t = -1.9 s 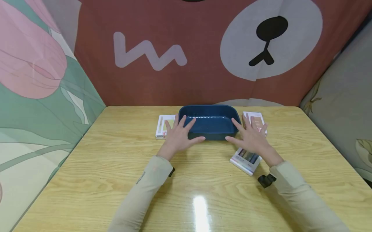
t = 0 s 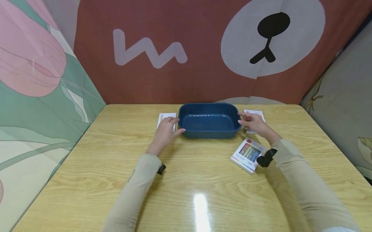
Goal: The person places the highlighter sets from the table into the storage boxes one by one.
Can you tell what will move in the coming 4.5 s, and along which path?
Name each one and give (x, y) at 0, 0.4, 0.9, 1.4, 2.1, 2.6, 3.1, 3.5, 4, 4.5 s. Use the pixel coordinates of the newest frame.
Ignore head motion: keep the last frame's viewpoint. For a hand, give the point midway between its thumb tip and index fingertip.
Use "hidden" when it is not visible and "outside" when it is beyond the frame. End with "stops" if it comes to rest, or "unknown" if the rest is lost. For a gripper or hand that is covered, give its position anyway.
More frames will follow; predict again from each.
yellow highlighter box: (166, 124) (166, 124) (166, 124) (166, 124) (166, 124) (166, 123) (165, 123) (166, 124) (166, 120) (164, 113)
left hand: (183, 125) (174, 125) (173, 131) (173, 132) (171, 131) (168, 127) (164, 124) (160, 121) (160, 118) (157, 112)

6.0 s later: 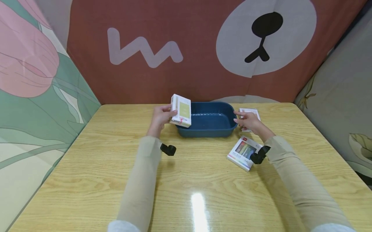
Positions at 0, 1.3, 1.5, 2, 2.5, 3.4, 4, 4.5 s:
yellow highlighter box: (181, 111) (186, 116) (186, 116) (187, 116) (192, 120) stops
left hand: (177, 107) (186, 117) (187, 117) (185, 117) (184, 116) (180, 114) stops
right hand: (236, 115) (236, 115) (236, 115) (235, 115) (236, 115) (246, 114) (251, 121) (249, 123)

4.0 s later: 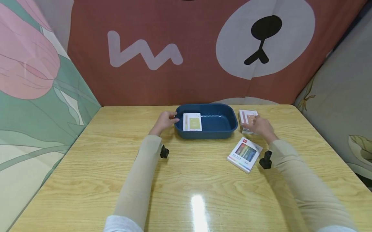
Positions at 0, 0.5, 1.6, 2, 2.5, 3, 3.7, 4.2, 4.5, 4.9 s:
orange highlighter box: (250, 122) (249, 121) (249, 121) (250, 122) (254, 120) (254, 117) (247, 112) (239, 112) (233, 114) (228, 114)
right hand: (250, 123) (249, 124) (260, 120) (261, 121) (265, 120) (265, 117) (259, 112) (250, 111) (244, 112) (239, 112)

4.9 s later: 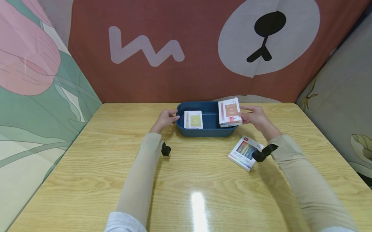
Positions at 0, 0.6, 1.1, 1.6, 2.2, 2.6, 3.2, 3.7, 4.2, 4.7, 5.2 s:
orange highlighter box: (230, 112) (224, 114) (220, 116) (220, 117) (218, 120) stops
right hand: (241, 110) (233, 112) (229, 115) (228, 116) (227, 118) (226, 116) (230, 117) (235, 122) (240, 127) (243, 133) (249, 138)

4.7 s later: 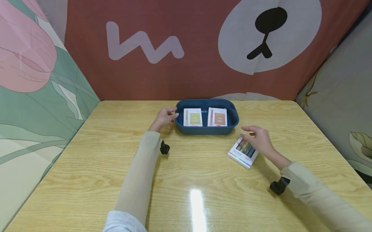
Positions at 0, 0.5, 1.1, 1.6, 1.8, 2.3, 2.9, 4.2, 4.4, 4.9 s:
multicolor highlighter box: (245, 151) (245, 151) (245, 151) (245, 151) (245, 151) (245, 151) (247, 148) (246, 142) (247, 140) (247, 138)
right hand: (243, 131) (249, 136) (253, 139) (254, 141) (255, 144) (255, 144) (256, 140) (257, 132) (260, 129) (260, 129)

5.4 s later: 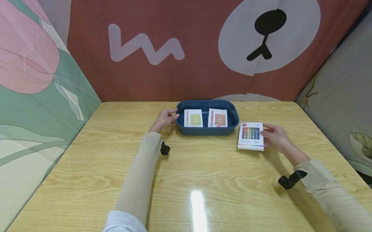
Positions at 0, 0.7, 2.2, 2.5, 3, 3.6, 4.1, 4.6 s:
multicolor highlighter box: (251, 137) (258, 123) (233, 112) (227, 112) (223, 115) (219, 116) stops
right hand: (264, 127) (272, 114) (245, 104) (239, 104) (233, 107) (229, 109) (227, 113) (227, 117)

